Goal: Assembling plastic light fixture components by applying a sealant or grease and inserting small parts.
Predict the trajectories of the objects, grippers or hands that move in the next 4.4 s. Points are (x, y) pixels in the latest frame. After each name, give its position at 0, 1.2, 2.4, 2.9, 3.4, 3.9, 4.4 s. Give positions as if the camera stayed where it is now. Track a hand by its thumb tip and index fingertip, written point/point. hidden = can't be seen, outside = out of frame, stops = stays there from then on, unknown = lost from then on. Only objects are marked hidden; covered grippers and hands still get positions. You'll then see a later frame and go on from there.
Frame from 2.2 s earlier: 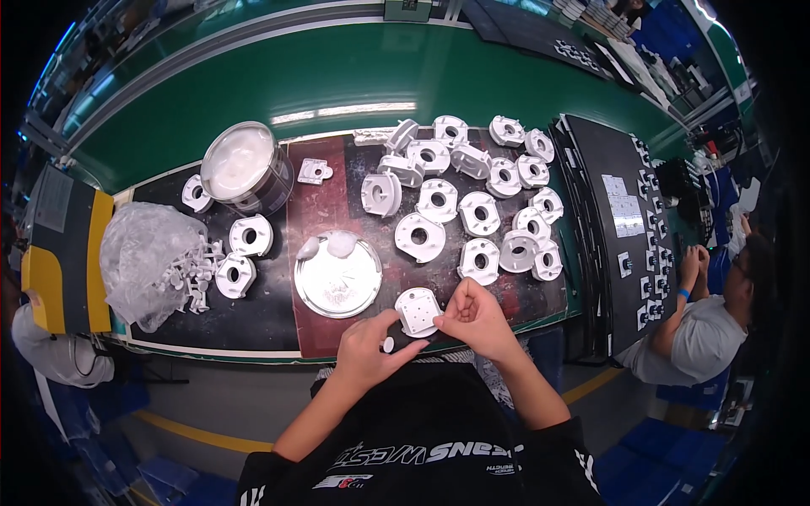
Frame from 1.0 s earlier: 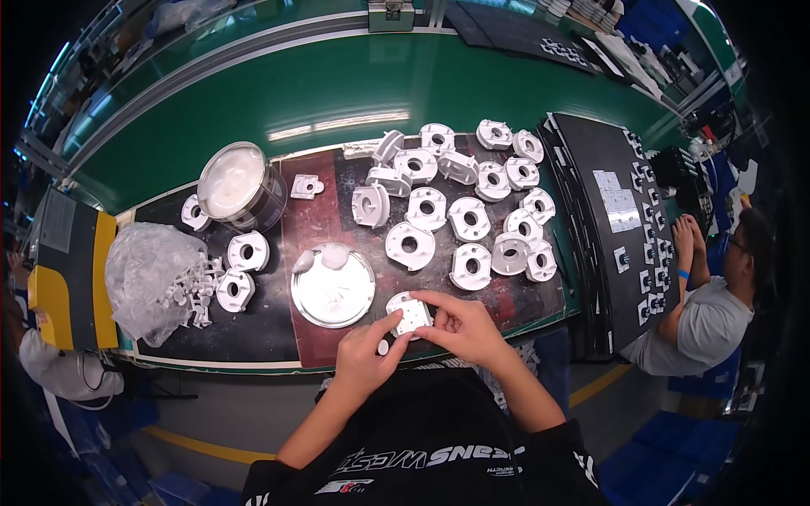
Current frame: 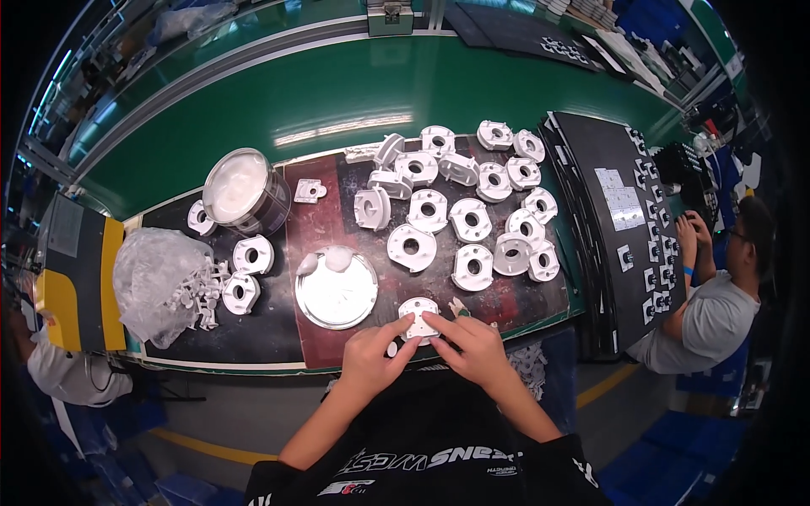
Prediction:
small white round-headed pin: (391, 349) (394, 352) (345, 355) (363, 262) (348, 257) (355, 269) (410, 331)
left hand: (417, 341)/(409, 318) (416, 340)/(409, 309) (316, 347)/(343, 317) (369, 359)/(369, 350) (373, 354)/(370, 342) (362, 351)/(362, 342) (395, 348)/(406, 339)
right hand: (434, 342)/(426, 314) (452, 335)/(435, 318) (367, 361)/(360, 345) (383, 265)/(376, 258) (366, 262)/(362, 257) (369, 278)/(362, 268) (408, 345)/(399, 333)

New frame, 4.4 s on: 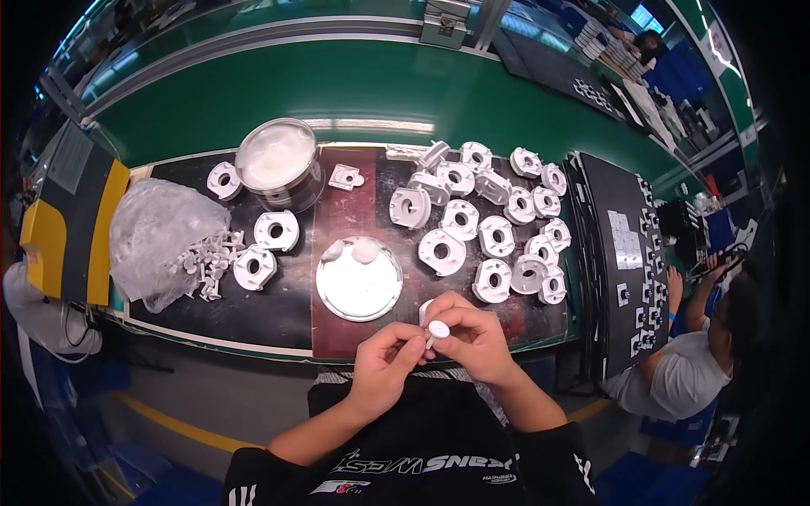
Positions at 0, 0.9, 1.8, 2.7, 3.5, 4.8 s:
white round plastic housing: (429, 312) (440, 323) (439, 325) (416, 124) (413, 99) (351, 95)
white square plate with black knob: (441, 321) (442, 321) (441, 323) (418, 119) (419, 95) (356, 91)
small white round-headed pin: (437, 331) (461, 299) (451, 299) (416, 100) (421, 91) (357, 80)
white round plastic housing: (492, 187) (492, 187) (492, 187) (492, 187) (491, 182) (455, 317)
left hand: (419, 346)/(429, 339) (447, 349)/(425, 296) (443, 345)/(429, 302) (432, 151)/(401, 102) (444, 125)/(434, 87) (451, 334)/(465, 301)
right hand: (435, 344)/(425, 332) (463, 292)/(459, 286) (449, 296)/(449, 295) (522, 315)/(514, 313) (501, 189)/(507, 182) (614, 295)/(623, 289)

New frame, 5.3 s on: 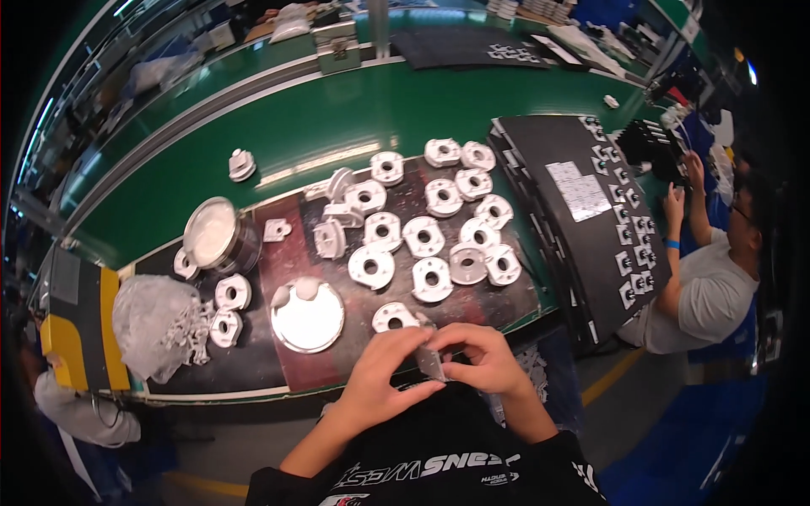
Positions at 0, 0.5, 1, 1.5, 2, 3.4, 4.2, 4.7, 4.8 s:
white round plastic housing: (395, 321) (395, 321) (395, 321) (395, 321) (395, 321) (399, 331) stops
white square plate with black knob: (430, 362) (397, 350) (399, 357) (410, 375) (409, 369) (426, 326) (402, 336) stops
left hand: (434, 385)/(420, 330) (399, 361)/(381, 333) (393, 370)/(386, 364) (394, 372)/(391, 370) (397, 378)/(391, 372) (410, 359)/(384, 306) (407, 362)/(392, 310) (408, 360)/(394, 314) (406, 359)/(395, 319)
right hand: (443, 369)/(433, 345) (408, 362)/(411, 348) (411, 353)/(410, 342) (421, 364)/(418, 345) (428, 369)/(422, 360) (437, 324)/(451, 311) (412, 336)/(435, 324) stops

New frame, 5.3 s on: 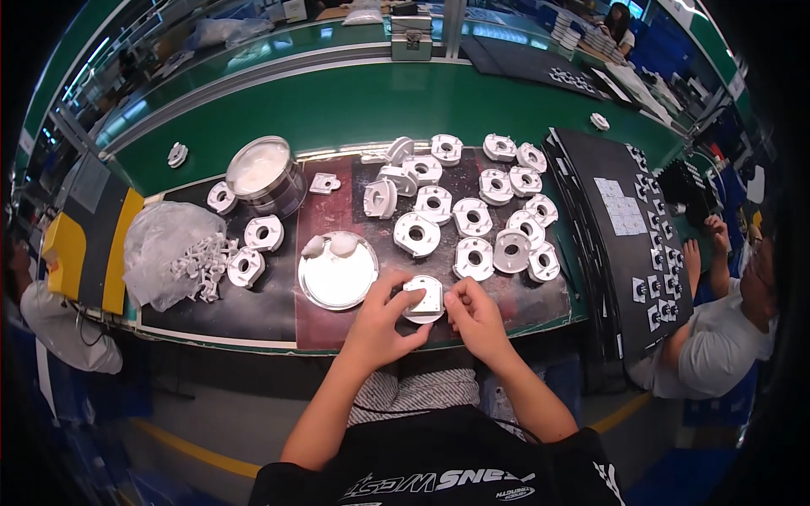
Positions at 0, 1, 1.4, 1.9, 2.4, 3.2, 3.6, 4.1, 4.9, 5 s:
small white round-headed pin: hidden hidden hidden hidden (215, 293) (341, 297) (347, 245) (356, 240) (402, 313) (411, 320)
left hand: (426, 326)/(421, 294) (223, 301)/(214, 299) (223, 307)/(205, 293) (224, 310)/(213, 308) (219, 303)/(214, 305) (328, 319)/(319, 311) (292, 297)/(287, 289) (294, 297)/(287, 286) (399, 335)/(402, 330) (406, 340)/(407, 335)
right hand: (444, 298)/(452, 305) (460, 307)/(458, 292) (467, 303)/(465, 290) (464, 306)/(460, 294) (414, 334)/(405, 323) (356, 303)/(348, 290) (361, 249)/(356, 241) (369, 243)/(362, 235) (403, 321)/(389, 315) (419, 303)/(401, 302)

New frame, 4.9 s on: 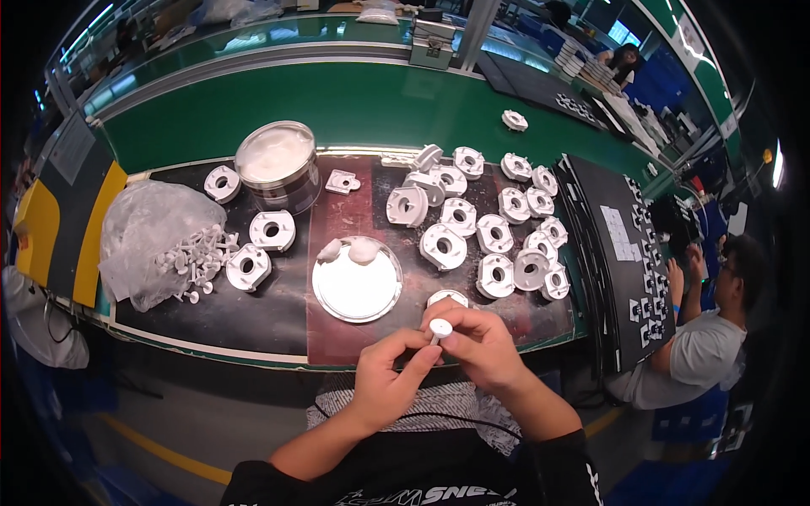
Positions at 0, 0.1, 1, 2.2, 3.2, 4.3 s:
white round plastic housing: (447, 304) (447, 304) (452, 317) (453, 319) (454, 318) (440, 306)
small white round-headed pin: (439, 329) (444, 336) (463, 288) (460, 294) (459, 289) (431, 277)
left hand: (435, 351)/(435, 346) (439, 356)/(438, 351) (463, 340)/(437, 279) (458, 339)/(440, 297) (458, 339)/(439, 295) (450, 336)/(414, 270)
right hand: (444, 337)/(426, 330) (463, 319)/(441, 318) (466, 281)/(465, 277) (461, 284)/(459, 281) (460, 281)/(456, 279) (498, 286)/(493, 286)

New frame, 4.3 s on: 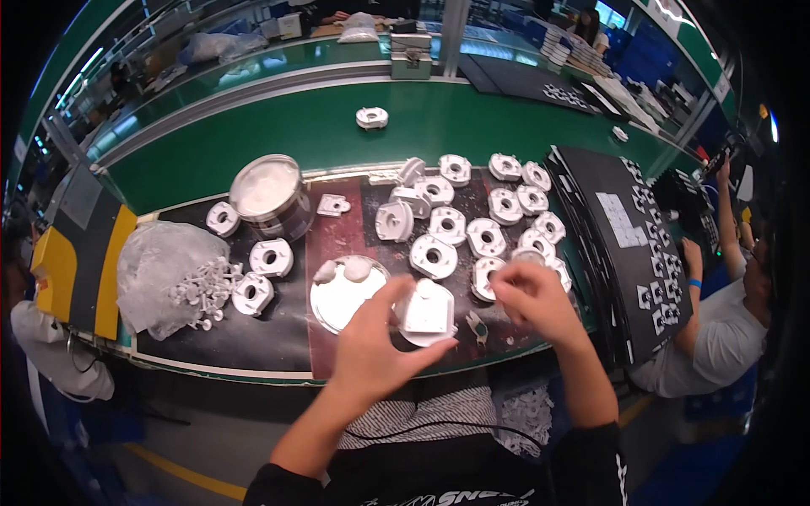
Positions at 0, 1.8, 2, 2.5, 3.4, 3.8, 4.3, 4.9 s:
white round plastic housing: (425, 315) (242, 161) stops
white square plate with black knob: (427, 311) (239, 158) stops
white round plastic housing: (371, 118) (450, 347) (446, 342) (448, 328) (448, 328) (448, 328) (448, 332) (450, 336)
white square plate with black knob: (644, 297) (644, 297) (635, 303) (585, 332) (470, 357) (470, 347) (450, 332) (452, 337)
left hand: (447, 343)/(406, 281) (447, 380)/(451, 319) (441, 371)/(448, 316) (467, 388)/(466, 323) (447, 368)/(466, 345) (452, 378)/(471, 330) (456, 358)/(434, 302) (453, 364)/(445, 332)
right hand: (494, 290)/(491, 291) (543, 295)/(539, 289) (630, 275)/(637, 268) (583, 328)/(584, 310) (469, 370)/(480, 352) (480, 344)/(491, 322) (460, 328)/(479, 309) (460, 330)/(488, 322)

